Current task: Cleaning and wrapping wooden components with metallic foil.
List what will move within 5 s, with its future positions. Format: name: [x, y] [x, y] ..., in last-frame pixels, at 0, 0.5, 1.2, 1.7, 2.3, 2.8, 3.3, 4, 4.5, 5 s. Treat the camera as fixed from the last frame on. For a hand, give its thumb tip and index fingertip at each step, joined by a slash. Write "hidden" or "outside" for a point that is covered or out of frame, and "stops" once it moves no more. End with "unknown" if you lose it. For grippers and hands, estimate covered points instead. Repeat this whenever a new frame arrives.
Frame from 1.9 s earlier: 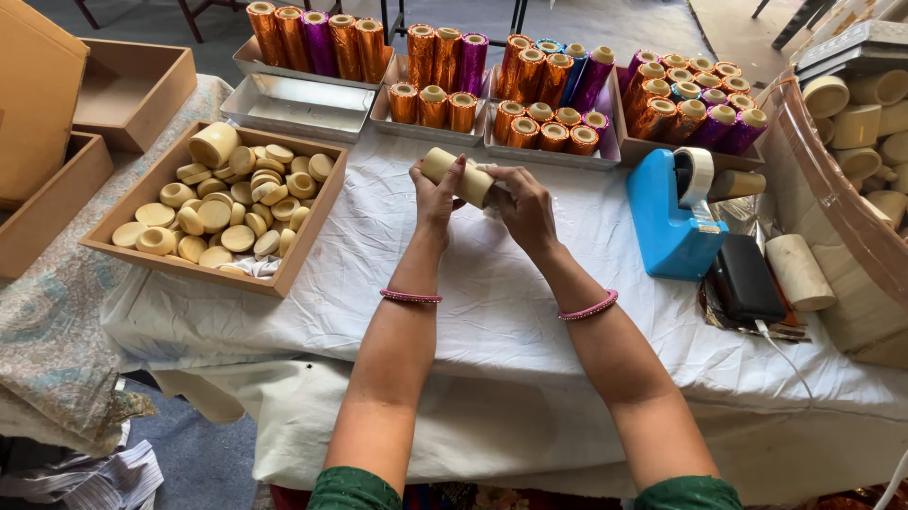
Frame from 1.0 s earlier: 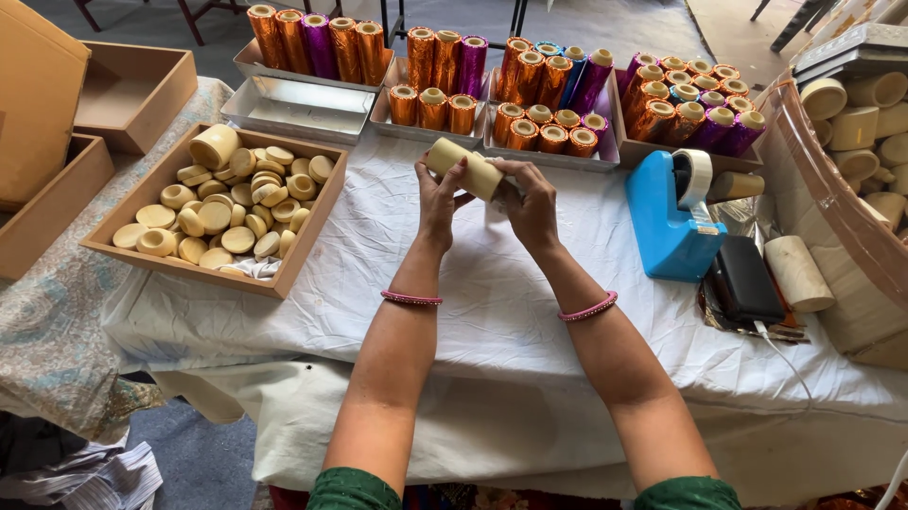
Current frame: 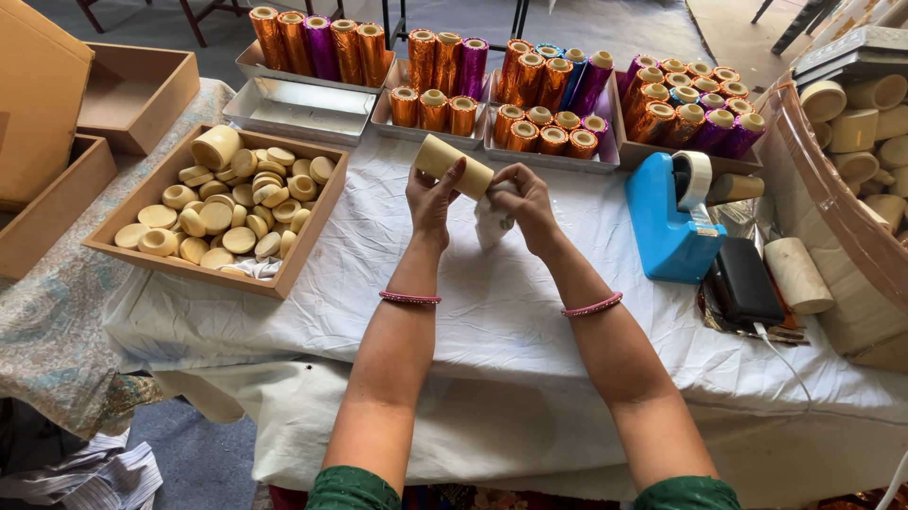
pale wooden cylinder: [454, 167] [456, 173] [452, 174] [449, 174] [453, 175] [448, 176] [447, 177] [472, 186] [441, 177] [440, 179]
small white cloth: [492, 217] [486, 184] [492, 179] [488, 200] [487, 201] [475, 196] [485, 189] [509, 173] [473, 184] [472, 172]
left hand: [460, 164]/[441, 152] [462, 183]/[466, 151] [464, 184]/[480, 157] [459, 182]/[470, 154] [469, 186]/[476, 158] [471, 184]/[474, 159] [459, 189]/[476, 161] [477, 194]/[497, 175] [457, 187]/[467, 159] [449, 184]/[457, 161]
right hand: [492, 193]/[495, 181] [479, 195]/[483, 177] [491, 187]/[496, 175] [478, 201]/[486, 191] [485, 202]/[487, 193] [476, 201]/[478, 196] [483, 200]/[484, 192] [507, 172]/[515, 160] [478, 209]/[473, 189] [466, 199]/[470, 180]

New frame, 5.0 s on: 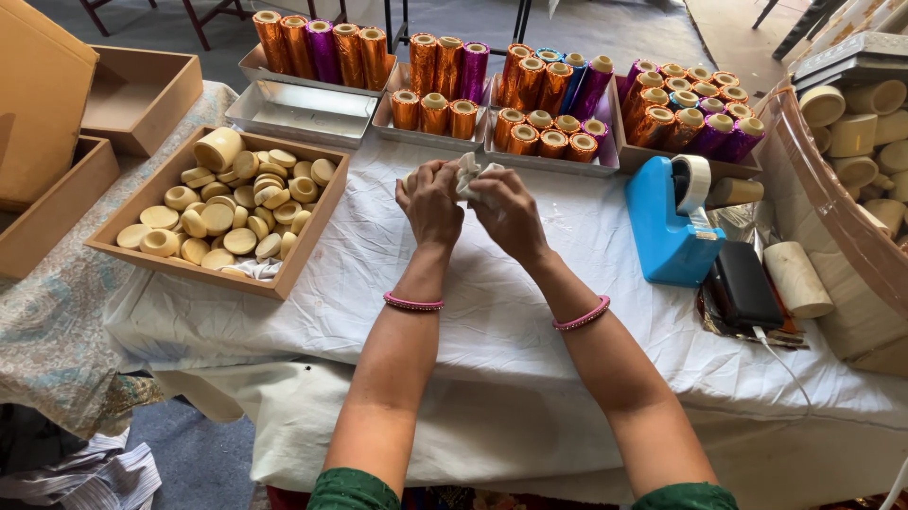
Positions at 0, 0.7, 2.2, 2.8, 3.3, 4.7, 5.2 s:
pale wooden cylinder: [441, 183] [453, 183] [495, 201] [504, 204] [451, 182] stops
small white cloth: [472, 176] [492, 171] [503, 162] [520, 176] [475, 177] [486, 177] [487, 178]
left hand: [450, 188]/[458, 165] [463, 193]/[478, 169] [489, 214]/[508, 184] [497, 226]/[515, 186] [469, 183]/[467, 160] [466, 185]/[479, 161] [466, 187]/[479, 161]
right hand: [467, 202]/[470, 183] [489, 191]/[489, 178] [525, 183]/[515, 170] [529, 187]/[510, 159] [481, 202]/[471, 172] [491, 188]/[484, 170] [492, 189]/[485, 174]

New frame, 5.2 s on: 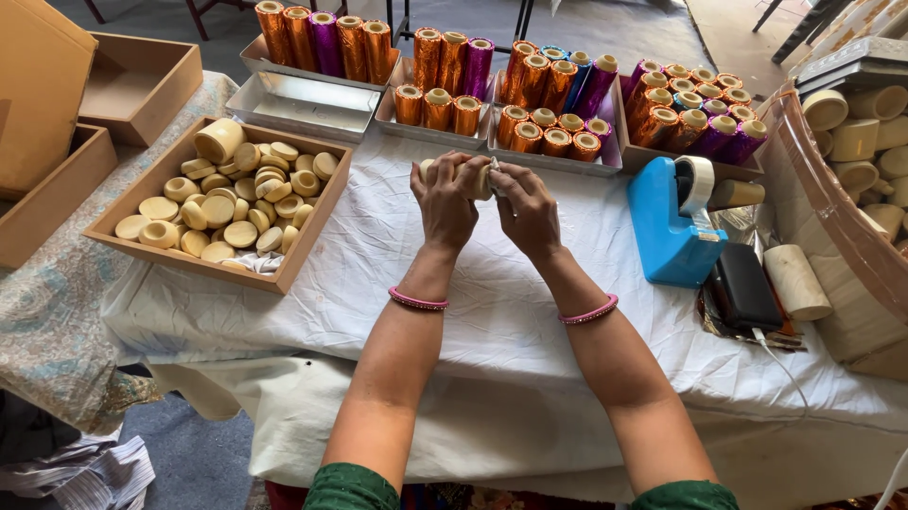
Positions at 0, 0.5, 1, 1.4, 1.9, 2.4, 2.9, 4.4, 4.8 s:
small white cloth: [494, 176] [490, 175] [493, 171] [496, 167] [485, 171] [467, 187] [481, 175] [482, 190] [489, 199]
left hand: [472, 184]/[486, 159] [474, 184]/[484, 159] [474, 188]/[480, 159] [471, 188]/[484, 163] [461, 181]/[472, 162] [460, 182]/[461, 160] [456, 190]/[469, 167] [458, 183]/[466, 154] [460, 185]/[468, 155]
right hand: [498, 187]/[492, 171] [496, 186]/[490, 172] [499, 185]/[492, 171] [502, 180]/[495, 167] [489, 189]/[479, 173] [469, 209]/[459, 202] [494, 196]/[480, 185] [488, 202]/[481, 188] [489, 203]/[485, 187]

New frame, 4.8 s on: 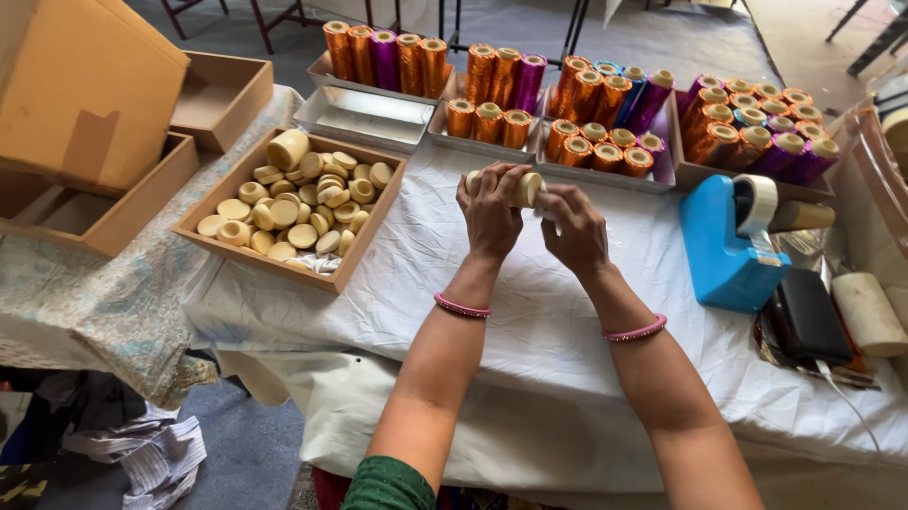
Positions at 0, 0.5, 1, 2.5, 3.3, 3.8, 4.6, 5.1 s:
small white cloth: [546, 210] [538, 209] [533, 196] [530, 192] [539, 206] [552, 218] [554, 193] [544, 203]
left hand: [517, 195]/[527, 166] [520, 195]/[522, 166] [523, 198]/[531, 173] [488, 171]/[475, 175] [522, 180]/[499, 181] [507, 177]/[492, 164] [519, 198]/[523, 162] [510, 195]/[528, 167]
right hand: [546, 213]/[543, 198] [536, 217]/[534, 210] [538, 213]/[535, 208] [531, 217]/[513, 205] [540, 213]/[530, 206] [542, 204]/[543, 193] [553, 201]/[551, 185] [548, 208]/[543, 189]

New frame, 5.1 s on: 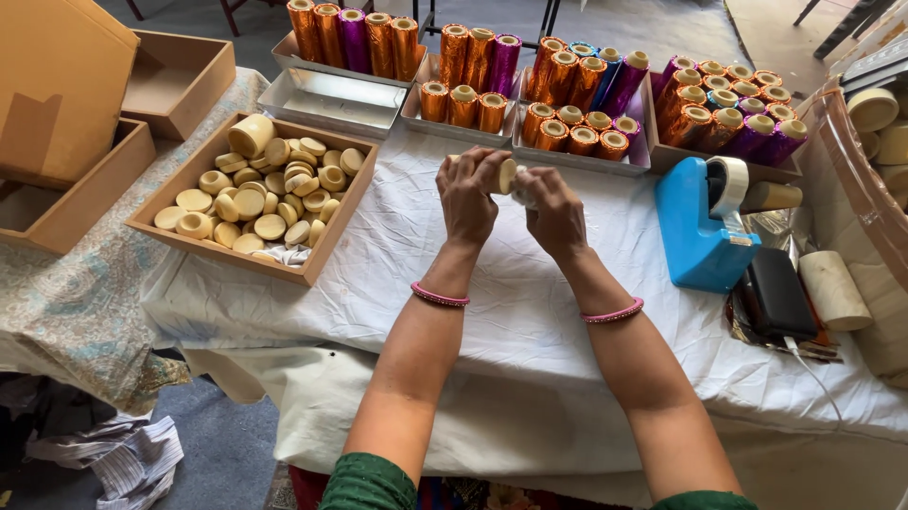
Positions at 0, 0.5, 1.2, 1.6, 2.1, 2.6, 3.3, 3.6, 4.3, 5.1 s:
small white cloth: [524, 188] [514, 190] [505, 194] [504, 193] [497, 199] [510, 185] [506, 194] [524, 182] [504, 194] [512, 192]
right hand: [527, 193]/[522, 173] [516, 196]/[510, 190] [513, 200]/[503, 189] [509, 206]/[499, 192] [499, 209]/[492, 200] [514, 193]/[508, 180] [506, 202]/[502, 190] [528, 190]/[524, 174] [504, 205]/[500, 197] [510, 199]/[510, 194]

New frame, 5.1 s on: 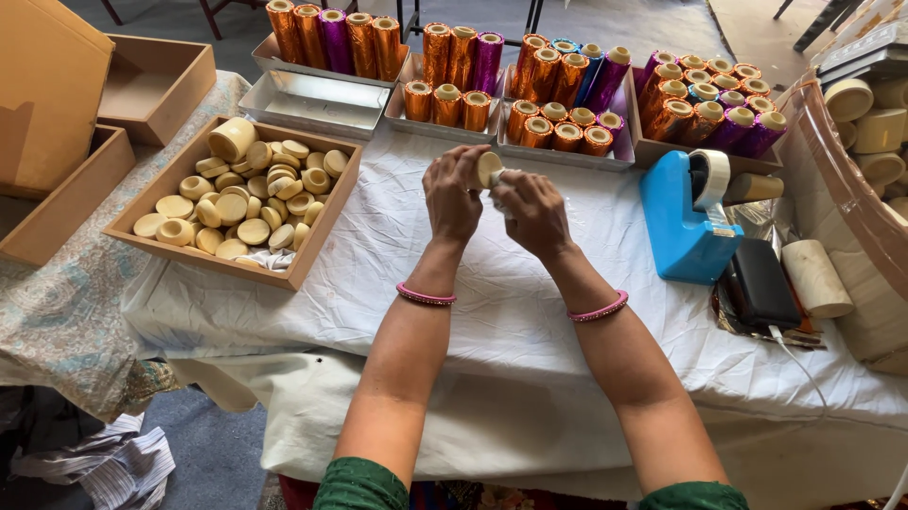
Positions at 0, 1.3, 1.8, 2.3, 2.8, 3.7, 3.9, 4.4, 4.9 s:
pale wooden cylinder: [474, 170] [468, 174] [467, 173] [470, 167] [469, 171] [477, 168] [463, 170] [459, 168] [455, 168]
small white cloth: [501, 190] [486, 193] [497, 184] [519, 172] [502, 177] [523, 170] [485, 165] stops
right hand: [500, 197]/[499, 192] [487, 200]/[484, 191] [499, 189]/[498, 178] [513, 179]/[520, 160] [505, 182]/[504, 159] [512, 174]/[530, 155] [484, 190]/[487, 169] [483, 193]/[482, 183] [486, 191]/[483, 183]

